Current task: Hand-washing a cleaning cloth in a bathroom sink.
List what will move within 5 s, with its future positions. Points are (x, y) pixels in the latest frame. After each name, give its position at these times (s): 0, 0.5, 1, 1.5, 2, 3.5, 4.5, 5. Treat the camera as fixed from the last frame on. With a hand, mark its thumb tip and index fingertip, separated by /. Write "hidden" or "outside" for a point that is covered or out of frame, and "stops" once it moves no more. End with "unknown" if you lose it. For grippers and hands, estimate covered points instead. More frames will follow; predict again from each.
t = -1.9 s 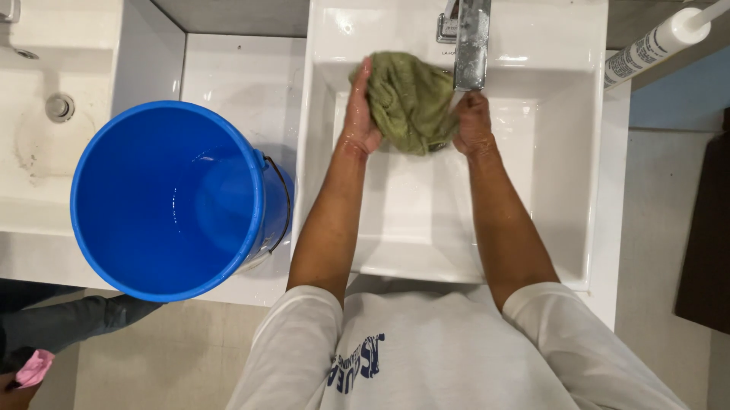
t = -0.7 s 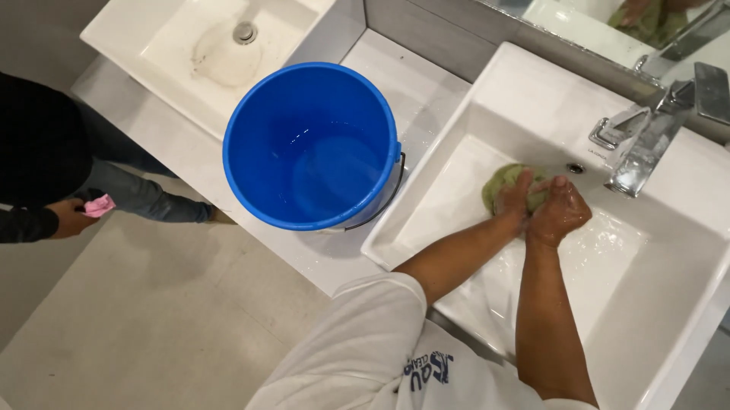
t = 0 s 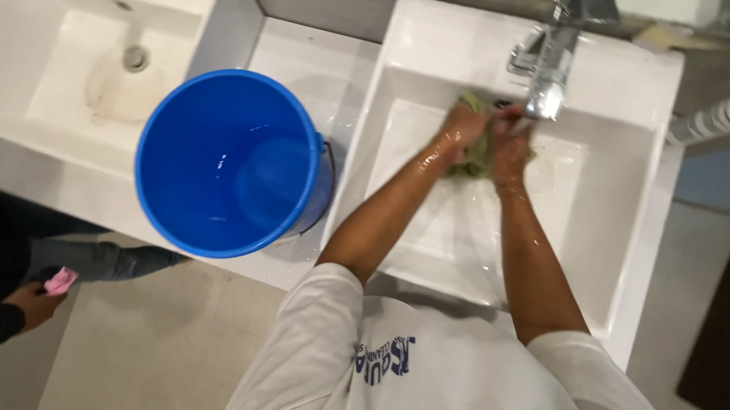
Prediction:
green cleaning cloth: (479, 142) (446, 145) (478, 149) (475, 160) (472, 154) (481, 119) (507, 165) (509, 149)
left hand: (494, 108)/(492, 117) (463, 125)/(470, 139) (504, 123)/(507, 112) (469, 113)/(471, 119) (467, 108)/(467, 126) (489, 91)/(496, 100) (522, 156)/(515, 145) (488, 127)/(481, 113)
right hand: (498, 124)/(511, 108) (472, 128)/(472, 137) (487, 136)/(481, 132) (467, 130)/(480, 126) (505, 121)/(506, 124) (466, 143)/(488, 118) (546, 137)/(502, 124) (574, 114)/(531, 108)

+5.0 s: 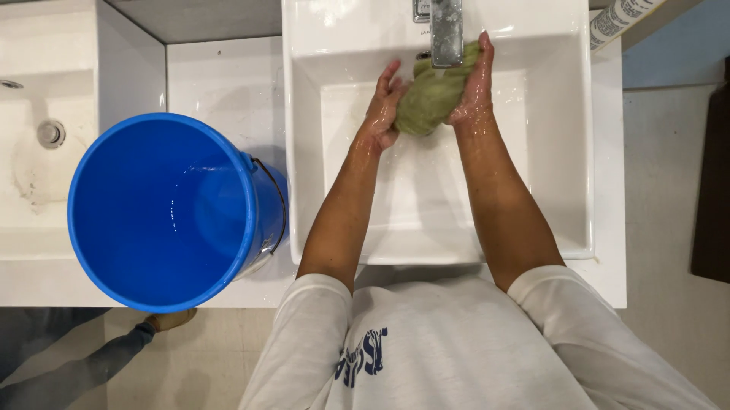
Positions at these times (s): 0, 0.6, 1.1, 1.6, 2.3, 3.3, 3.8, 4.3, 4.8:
green cleaning cloth: (433, 95) (418, 107) (417, 128) (385, 92) (449, 85) (438, 95) (423, 91) (402, 118) (408, 136)
left hand: (405, 80)/(397, 66) (421, 71)/(442, 81) (448, 102)/(447, 100) (352, 90)/(380, 88) (445, 54)/(442, 48) (458, 83)/(452, 68) (425, 64)/(423, 56) (407, 82)/(423, 89) (438, 123)/(440, 126)
right hand: (478, 36)/(436, 45) (413, 99)/(424, 98) (379, 151)/(378, 147) (400, 47)/(412, 48) (490, 69)/(449, 80) (453, 67)/(424, 64) (447, 66)/(419, 63) (387, 97)/(393, 97) (363, 170)/(360, 165)

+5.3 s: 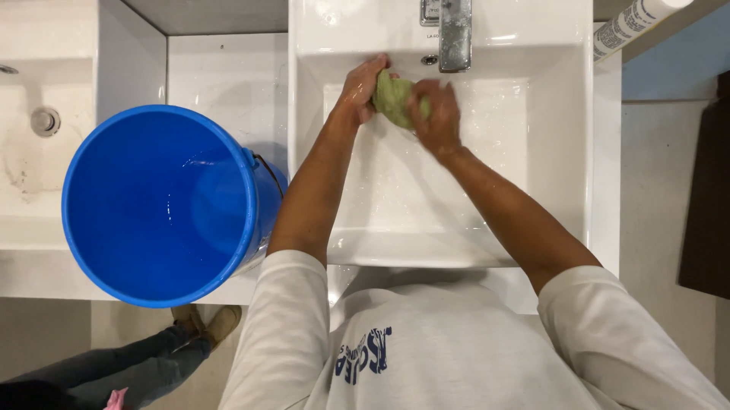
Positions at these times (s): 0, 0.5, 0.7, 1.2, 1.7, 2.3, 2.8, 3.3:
green cleaning cloth: (398, 99) (429, 98) (459, 94) (428, 91) (450, 99) (435, 95) (405, 133) (400, 172)
left hand: (388, 54)/(396, 59) (400, 89)/(434, 93) (416, 72)/(445, 72) (424, 57)/(424, 53) (473, 73)/(464, 58) (436, 62)/(441, 58) (424, 100)/(440, 105) (427, 149)/(437, 145)
right hand: (410, 98)/(418, 90) (468, 55)/(458, 47) (518, 59)/(493, 68) (448, 81)/(417, 83) (456, 70)/(425, 77) (465, 77)/(424, 78) (386, 123)/(391, 117) (367, 203)/(369, 206)

